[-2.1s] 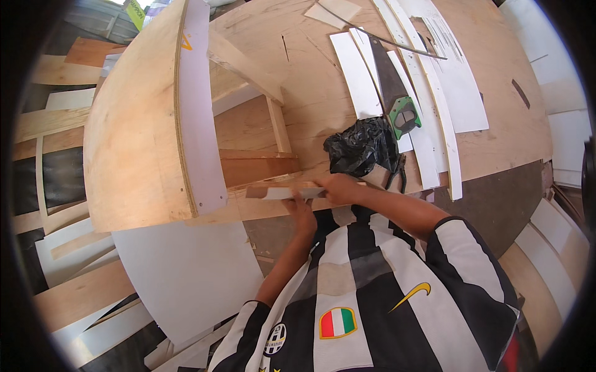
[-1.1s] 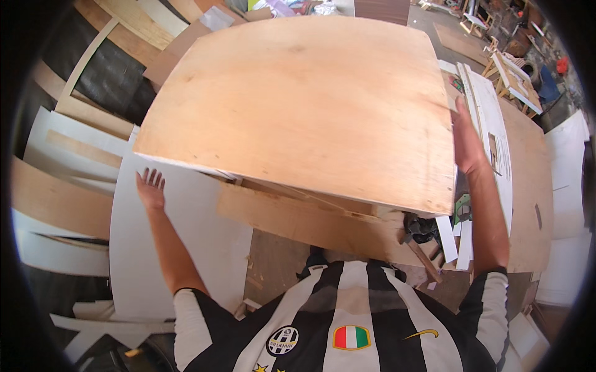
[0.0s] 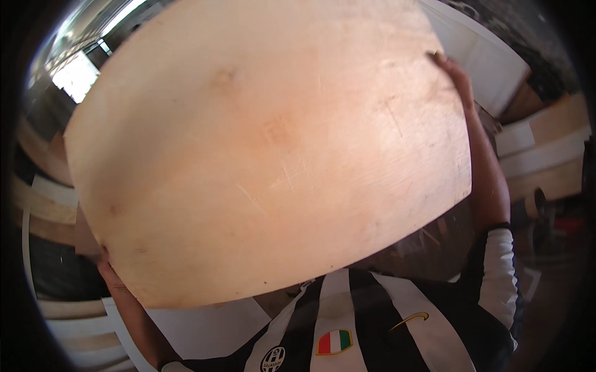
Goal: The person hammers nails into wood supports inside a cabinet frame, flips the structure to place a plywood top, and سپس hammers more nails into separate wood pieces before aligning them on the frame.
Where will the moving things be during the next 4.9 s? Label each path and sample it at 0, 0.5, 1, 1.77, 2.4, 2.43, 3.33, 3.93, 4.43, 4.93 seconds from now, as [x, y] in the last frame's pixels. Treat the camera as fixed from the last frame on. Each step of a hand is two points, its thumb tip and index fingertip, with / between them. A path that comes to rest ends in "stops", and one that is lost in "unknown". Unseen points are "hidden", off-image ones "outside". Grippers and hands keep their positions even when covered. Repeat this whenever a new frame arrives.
wooden table frame with plywood top: [270, 149] [475, 142] [534, 175] [511, 165] [522, 130] [522, 128] [504, 79] [473, 43] [440, 17] [407, 7]
left hand: [100, 243]/[111, 225] [247, 195]/[264, 168] [394, 128]/[393, 115] [470, 134]/[460, 132] [486, 105]/[477, 106] [487, 104]/[477, 104] [482, 64]/[475, 65] [452, 37]/[445, 38] [422, 13]/[412, 13] [390, 11]/[382, 12]

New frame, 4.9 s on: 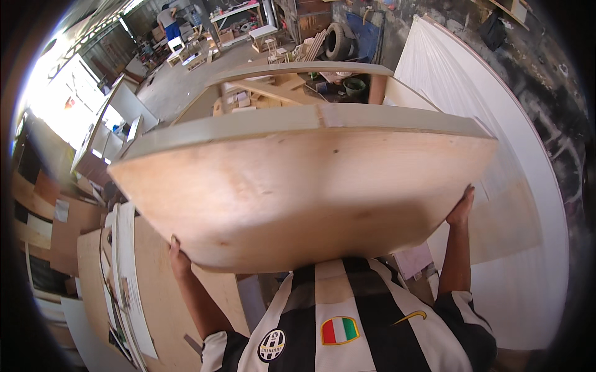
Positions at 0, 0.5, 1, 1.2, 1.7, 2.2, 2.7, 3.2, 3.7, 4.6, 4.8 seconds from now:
wooden table frame with plywood top: [307, 181] [239, 116] [204, 87] [196, 82] [192, 79] [187, 77] [184, 69] [183, 53] [180, 48] [200, 36] [205, 33]
left hand: [175, 237]/[175, 222] [142, 202]/[142, 195] [127, 182]/[130, 176] [123, 183]/[126, 182] [124, 168]/[126, 169] [115, 155]/[117, 159] [123, 121]/[125, 126] [132, 93]/[133, 98] [138, 78]/[141, 81] [163, 54]/[163, 57] [169, 50]/[169, 54]
right hand: [474, 185]/[457, 172] [373, 90]/[360, 87] [299, 51]/[297, 56] [277, 41]/[271, 45] [259, 43]/[256, 48] [255, 41]/[252, 49] [235, 41]/[244, 45] [230, 28]/[237, 32] [221, 27]/[228, 29] [234, 22]/[238, 25] [237, 18]/[241, 22]

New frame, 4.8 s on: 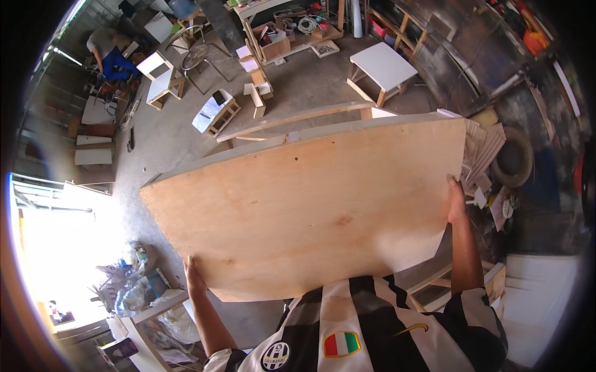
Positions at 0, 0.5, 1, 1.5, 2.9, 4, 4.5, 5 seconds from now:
wooden table frame with plywood top: [312, 205] [292, 122] [287, 95] [293, 83] [291, 79] stops
left hand: [190, 257]/[189, 247] [195, 191]/[204, 191] [215, 160]/[227, 164] [258, 146]/[264, 149] [243, 117]/[243, 129] [266, 115]/[254, 129] [285, 104]/[278, 104] [321, 154]/[319, 156]
right hand: [449, 180]/[440, 170] [407, 82]/[403, 87] [349, 45]/[351, 55] [312, 43]/[317, 52] [333, 60]/[327, 65] [316, 68]/[329, 60] [310, 101]/[326, 97] [325, 150]/[344, 156]

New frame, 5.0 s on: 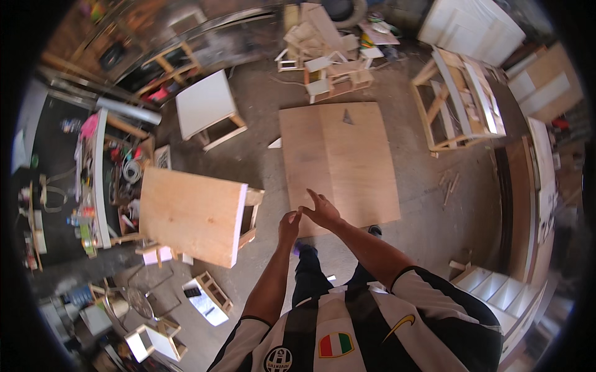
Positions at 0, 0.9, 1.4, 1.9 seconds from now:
left hand: [299, 212]/[297, 213] [463, 183]/[456, 187] [486, 157]/[481, 161] [475, 133]/[466, 138]
right hand: [301, 209]/[310, 188] [469, 193]/[472, 185] [495, 163]/[495, 159] [496, 142]/[492, 141]

